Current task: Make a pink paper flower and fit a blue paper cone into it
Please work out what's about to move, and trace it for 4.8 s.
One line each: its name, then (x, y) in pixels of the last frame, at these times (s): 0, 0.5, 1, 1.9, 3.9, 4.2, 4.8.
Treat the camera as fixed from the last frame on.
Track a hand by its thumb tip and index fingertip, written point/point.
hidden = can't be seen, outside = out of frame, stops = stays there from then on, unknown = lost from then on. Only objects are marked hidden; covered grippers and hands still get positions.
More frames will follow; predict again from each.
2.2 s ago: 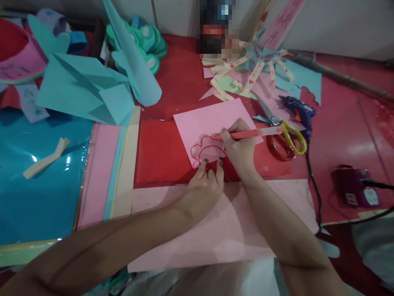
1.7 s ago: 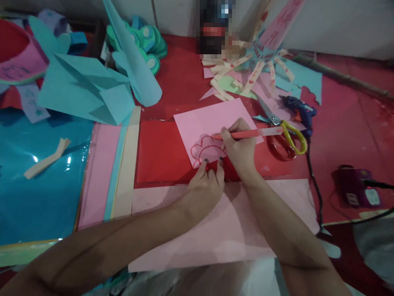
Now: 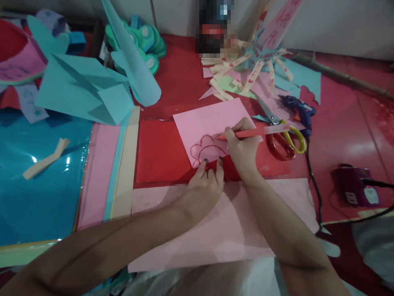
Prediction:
pink paper sheet with flower drawing: (214, 131) (214, 131) (216, 131) (220, 127) (216, 134) (209, 115) (210, 128)
red marker pen: (252, 132) (267, 135) (260, 136) (271, 134) (272, 135) (261, 132) (263, 134)
left hand: (219, 179)/(218, 161) (218, 179)/(220, 160) (218, 179)/(220, 160) (219, 180)/(219, 161) (228, 187)/(237, 174) (236, 203)/(246, 196) (228, 183)/(232, 168)
right hand: (227, 127)/(234, 134) (254, 118)/(247, 119) (253, 130)/(253, 124) (259, 126)/(266, 119) (252, 129)/(261, 124) (246, 124)/(256, 121) (248, 124)/(254, 121)

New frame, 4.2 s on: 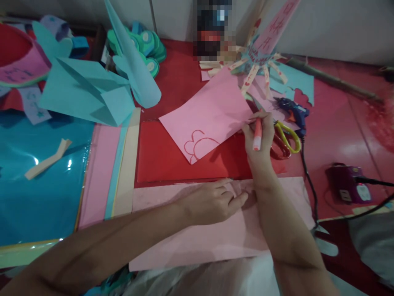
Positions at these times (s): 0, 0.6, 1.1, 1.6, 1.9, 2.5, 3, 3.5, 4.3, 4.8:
pink paper sheet with flower drawing: (207, 117) (209, 129) (206, 125) (204, 132) (203, 132) (201, 132) stops
red marker pen: (258, 132) (259, 134) (255, 133) (272, 134) (262, 131) (249, 132) (249, 132) (248, 132) (269, 136) (243, 137)
left hand: (235, 201)/(244, 195) (227, 182)/(231, 167) (226, 179)/(224, 163) (224, 179)/(222, 160) (224, 178)/(221, 161) (233, 191)/(248, 175) (234, 188)/(246, 170) (228, 182)/(230, 160) (225, 178)/(222, 157) (224, 178)/(222, 158)
right hand: (243, 125)/(253, 122) (245, 124)/(251, 122) (241, 121)/(248, 121) (267, 116)/(269, 110) (246, 125)/(257, 116) (235, 124)/(246, 116) (233, 125)/(245, 117) (234, 120)/(242, 117) (257, 114)/(245, 111) (221, 125)/(229, 139)

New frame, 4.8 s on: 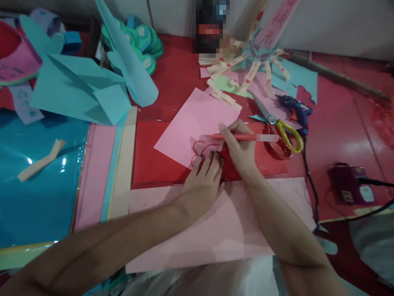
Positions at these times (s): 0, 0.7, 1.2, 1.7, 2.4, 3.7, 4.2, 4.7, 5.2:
red marker pen: (243, 137) (241, 137) (242, 137) (239, 138) (240, 137) (243, 137) (241, 138) (244, 137) (261, 134)
left hand: (223, 179)/(221, 158) (223, 178)/(220, 158) (224, 179)/(221, 158) (224, 179)/(220, 158) (223, 179)/(220, 160) (223, 179)/(221, 158) (223, 179)/(221, 158) (223, 179)/(220, 158) (224, 187)/(233, 177)
right hand: (220, 125)/(228, 138) (217, 129)/(225, 141) (220, 126)/(227, 140) (217, 128)/(225, 140) (217, 129)/(224, 141) (221, 125)/(227, 139) (219, 126)/(225, 139) (225, 123)/(232, 137) (253, 115)/(250, 113)

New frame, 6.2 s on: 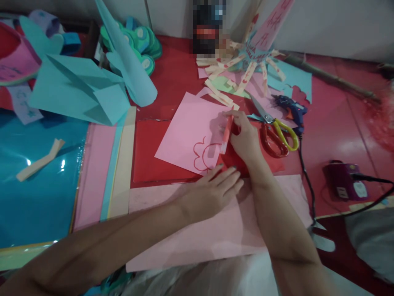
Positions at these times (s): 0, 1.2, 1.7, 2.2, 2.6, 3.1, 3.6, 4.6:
red marker pen: (227, 135) (247, 131) (240, 135) (238, 135) (236, 135) (238, 135) stops
left hand: (231, 193)/(240, 182) (221, 177)/(220, 158) stops
right hand: (222, 126)/(224, 116) (222, 120)/(225, 134) (216, 125)/(223, 138) (213, 127)/(221, 139) (212, 128)/(221, 139) (214, 126)/(222, 138) (214, 126)/(221, 138) (217, 125)/(224, 138)

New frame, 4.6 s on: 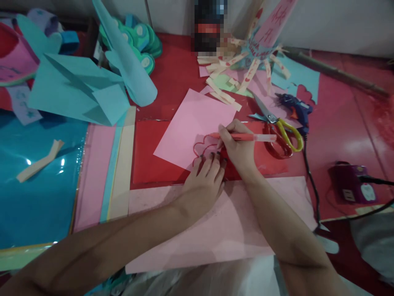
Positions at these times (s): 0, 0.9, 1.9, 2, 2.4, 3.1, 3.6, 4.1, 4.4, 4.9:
red marker pen: (243, 136) (245, 135) (246, 135) (244, 135) (246, 135) (247, 135) (247, 134) (247, 134) (251, 134) (250, 134)
right hand: (218, 125)/(226, 138) (220, 123)/(228, 137) (222, 125)/(230, 137) (222, 125)/(229, 137) (223, 126)/(231, 137) (225, 126)/(232, 138) (224, 125)/(233, 137) (224, 124)/(232, 137) (227, 125)/(235, 137) (227, 125)/(235, 137)

